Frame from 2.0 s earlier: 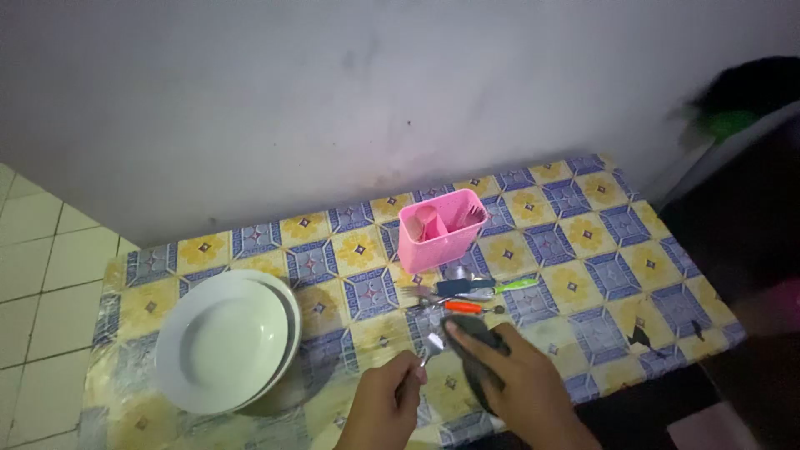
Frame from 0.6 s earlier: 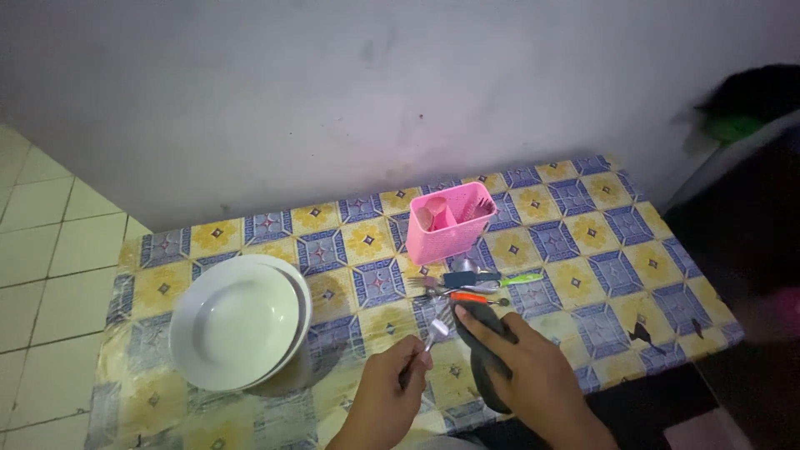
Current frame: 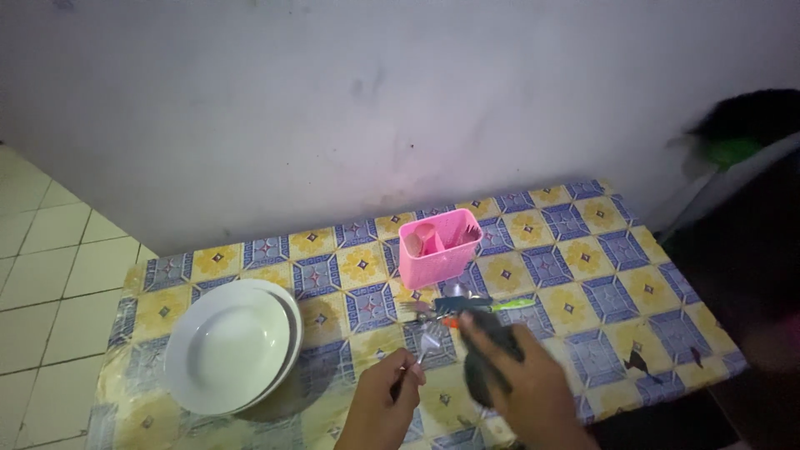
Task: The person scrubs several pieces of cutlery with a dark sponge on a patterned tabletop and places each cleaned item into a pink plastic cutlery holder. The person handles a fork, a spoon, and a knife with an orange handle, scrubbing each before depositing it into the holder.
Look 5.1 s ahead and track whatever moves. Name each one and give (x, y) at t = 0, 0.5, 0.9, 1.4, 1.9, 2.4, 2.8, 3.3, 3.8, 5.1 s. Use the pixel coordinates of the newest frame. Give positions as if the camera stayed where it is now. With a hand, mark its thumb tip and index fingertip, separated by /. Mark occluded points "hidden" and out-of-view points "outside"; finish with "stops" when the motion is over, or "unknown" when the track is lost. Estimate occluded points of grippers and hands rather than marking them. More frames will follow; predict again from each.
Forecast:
dark gray cloth: (488, 354) (486, 378) (508, 367) (496, 359) (484, 329) (478, 350) (477, 351) (474, 353) (477, 365) (488, 365)
metal fork: (416, 364) (443, 365) (469, 370) (461, 351) (443, 340) (445, 346) (447, 351) (445, 359) (447, 366) (430, 300)
left hand: (416, 374)/(421, 386) (447, 380)/(456, 381) (470, 377)/(481, 384) (465, 362)/(476, 366) (449, 349)/(456, 359) (447, 357)/(453, 360) (455, 362)/(456, 367) (447, 372)/(453, 376) (447, 383)/(453, 387) (469, 322)/(469, 315)
right hand: (489, 376)/(463, 323) (486, 387)/(453, 340) (509, 372)/(474, 331) (504, 369)/(464, 320) (485, 338)/(456, 293) (486, 362)/(446, 320) (486, 368)/(446, 326) (476, 369)/(441, 324) (488, 384)/(443, 335) (488, 327)/(482, 329)

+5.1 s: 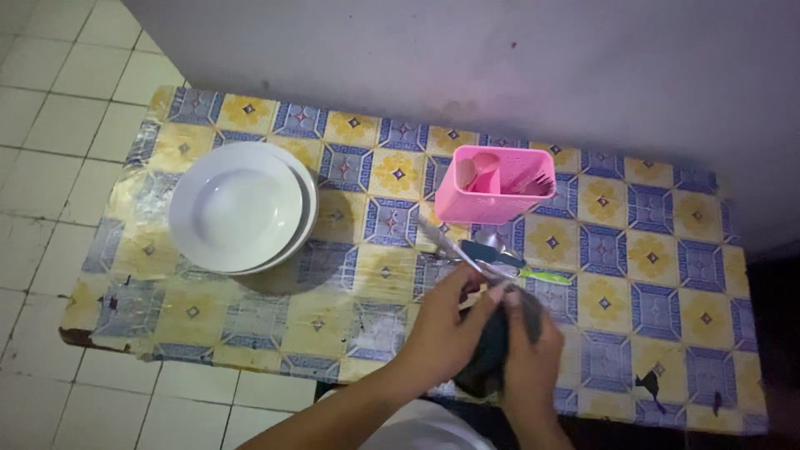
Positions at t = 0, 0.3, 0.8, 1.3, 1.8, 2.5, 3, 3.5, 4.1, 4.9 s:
dark gray cloth: (494, 340) (468, 340) (490, 298) (498, 307) (479, 335) (525, 330) (510, 345) (543, 336) (540, 321) (509, 320)
metal fork: (460, 254) (406, 223) (450, 305) (464, 315) (481, 315) (491, 344) (479, 354) (501, 342) (495, 297) (482, 298)
left hand: (495, 296)/(498, 287) (424, 254)/(428, 254) (430, 335)/(433, 337) (447, 344)/(442, 347) (452, 359)/(450, 309) (473, 390)/(469, 324) (460, 394)/(460, 318) (478, 374)/(491, 318) (467, 304)/(465, 337) (454, 304)/(453, 332)
right hand: (512, 303)/(504, 300) (471, 320)/(477, 282) (497, 319)/(484, 267) (497, 334)/(485, 277) (473, 359)/(462, 313) (518, 346)/(514, 302) (504, 371)/(492, 318) (531, 339)/(533, 308) (537, 350)/(539, 294) (511, 336)/(507, 284)

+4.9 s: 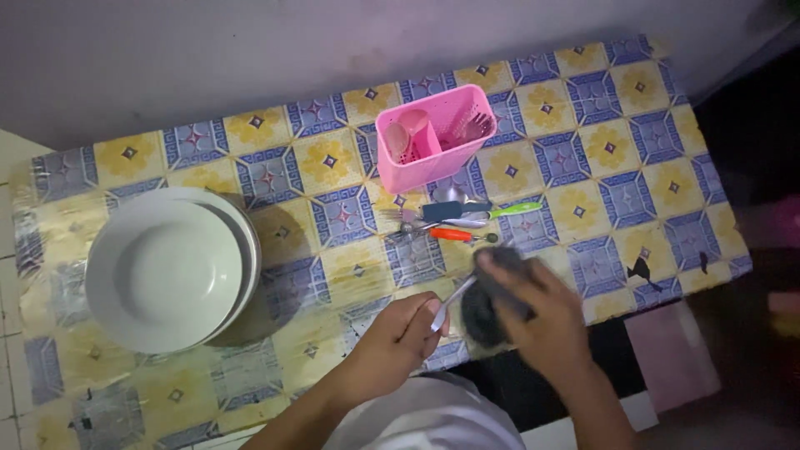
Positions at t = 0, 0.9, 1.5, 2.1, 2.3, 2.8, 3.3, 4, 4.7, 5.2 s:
dark gray cloth: (495, 295) (504, 280) (465, 322) (473, 320) (513, 282) (491, 298) (479, 304) (505, 310) (484, 339) (509, 325)
metal fork: (461, 289) (462, 289) (467, 287) (465, 286) (469, 285) (455, 301) (464, 287) (475, 300) (503, 304) (480, 331)
left hand: (435, 306)/(444, 335) (433, 310)/(442, 340) (433, 314)/(439, 342) (431, 311)/(440, 340) (433, 311)/(444, 341) (434, 320)/(443, 347) (437, 313)/(444, 345) (453, 340)/(450, 328) (451, 364)/(465, 342) (471, 352)/(469, 344)
right hand: (502, 308)/(482, 261) (502, 302)/(486, 248) (465, 346)/(441, 299) (482, 336)/(454, 290) (515, 302)/(502, 245) (496, 320)/(476, 267) (484, 330)/(459, 288) (511, 326)/(498, 268) (507, 303)/(498, 295) (540, 283)/(529, 274)

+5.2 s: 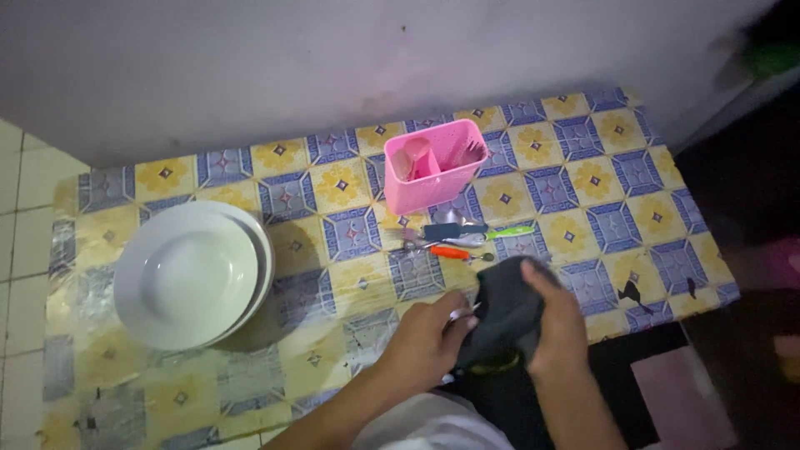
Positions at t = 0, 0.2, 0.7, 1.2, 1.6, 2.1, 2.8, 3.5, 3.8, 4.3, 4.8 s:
dark gray cloth: (504, 314) (486, 330) (505, 304) (480, 322) (489, 311) (501, 287) (498, 306) (483, 301) (467, 304) (473, 327) (493, 308)
metal fork: (475, 306) (503, 284) (469, 303) (489, 278) (483, 284) (461, 294) (453, 291) (433, 273) (427, 268) (468, 290) (467, 301)
left hand: (467, 326)/(465, 319) (452, 331)/(467, 311) (454, 325)/(452, 320) (443, 327)/(454, 316) (439, 311)/(439, 318) (434, 323)/(437, 328) (418, 316)/(414, 327) (457, 286)/(435, 242) (429, 268)/(447, 269) (449, 319)/(464, 312) (459, 312)/(463, 312)
right hand: (529, 272)/(519, 268) (500, 293)/(487, 290) (538, 261)/(527, 256) (498, 283)/(485, 280) (500, 281)/(488, 275) (526, 249)/(525, 248) (533, 264)/(523, 262) (484, 314)/(480, 288) (459, 304)/(463, 282) (468, 298)/(466, 289) (520, 260)/(501, 264)

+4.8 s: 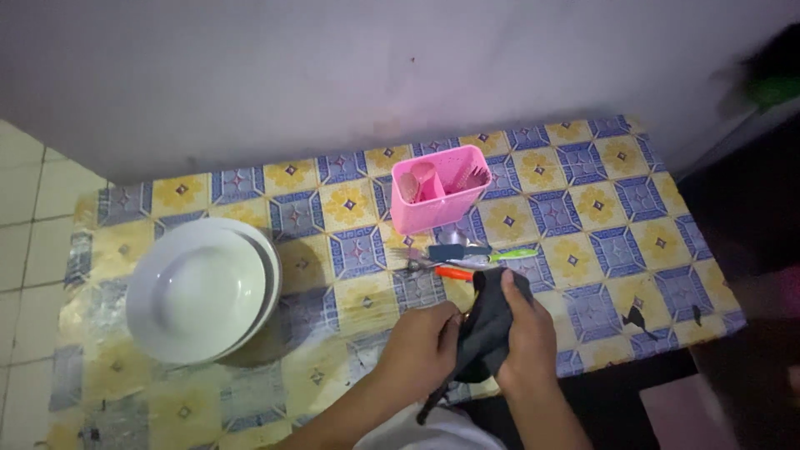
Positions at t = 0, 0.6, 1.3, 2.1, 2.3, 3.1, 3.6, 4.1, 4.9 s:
dark gray cloth: (488, 328) (494, 311) (492, 298) (477, 318) (488, 285) (499, 271) (540, 217) (564, 162) (544, 192)
metal fork: (461, 320) (445, 311) (425, 308) (414, 300) (432, 290) (456, 247) (511, 212) (527, 168) hidden
left hand: (453, 330)/(457, 330) (436, 318)/(434, 335) (422, 318)/(420, 327) (415, 315)/(423, 322) (433, 308)/(442, 308) (458, 264)/(463, 265) (509, 231)/(513, 227) (528, 152)/(531, 151) (471, 164)/(469, 161)
right hand: (514, 281)/(496, 284) (529, 271)/(514, 271) (491, 302)/(498, 273) (484, 280)/(480, 272) (472, 295)/(476, 268) (491, 260)/(483, 229) (528, 197)/(525, 193) (536, 174)/(543, 146) (530, 199)/(530, 180)

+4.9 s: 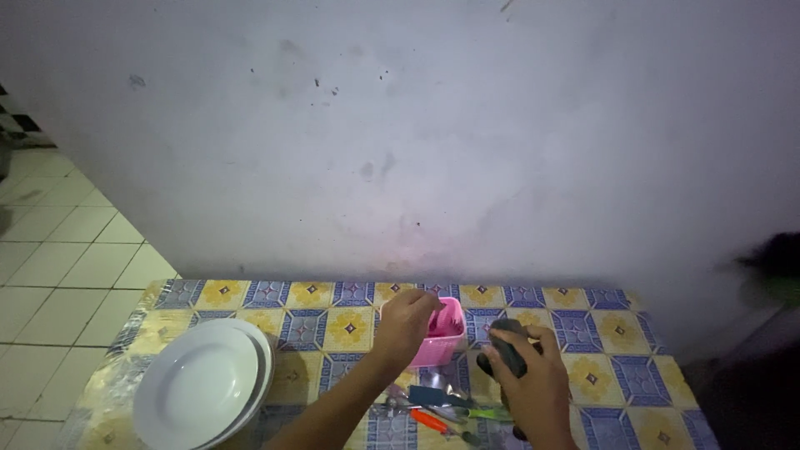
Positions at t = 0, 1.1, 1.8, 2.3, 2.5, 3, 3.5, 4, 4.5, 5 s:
dark gray cloth: (505, 352) (490, 359) (491, 371) outside outside outside outside outside (408, 447) (381, 438)
orange-handled utensil: (439, 426) (439, 426) (439, 426) (439, 426) (439, 426) (439, 426) (439, 434) outside outside (386, 447)
left hand: (437, 311)/(436, 309) (450, 307)/(448, 306) (418, 328)/(421, 320) (403, 442)/(410, 431) (412, 449)/(417, 425) (427, 429)/(427, 408) (415, 432)/(422, 416) outside outside outside/(344, 448)
right hand: (490, 357)/(494, 337) (475, 359)/(483, 345) (476, 374)/(482, 357) outside/(462, 415) outside/(461, 420) outside/(474, 445) outside/(482, 439) outside/(484, 436) outside/(400, 417) (373, 438)/(373, 412)

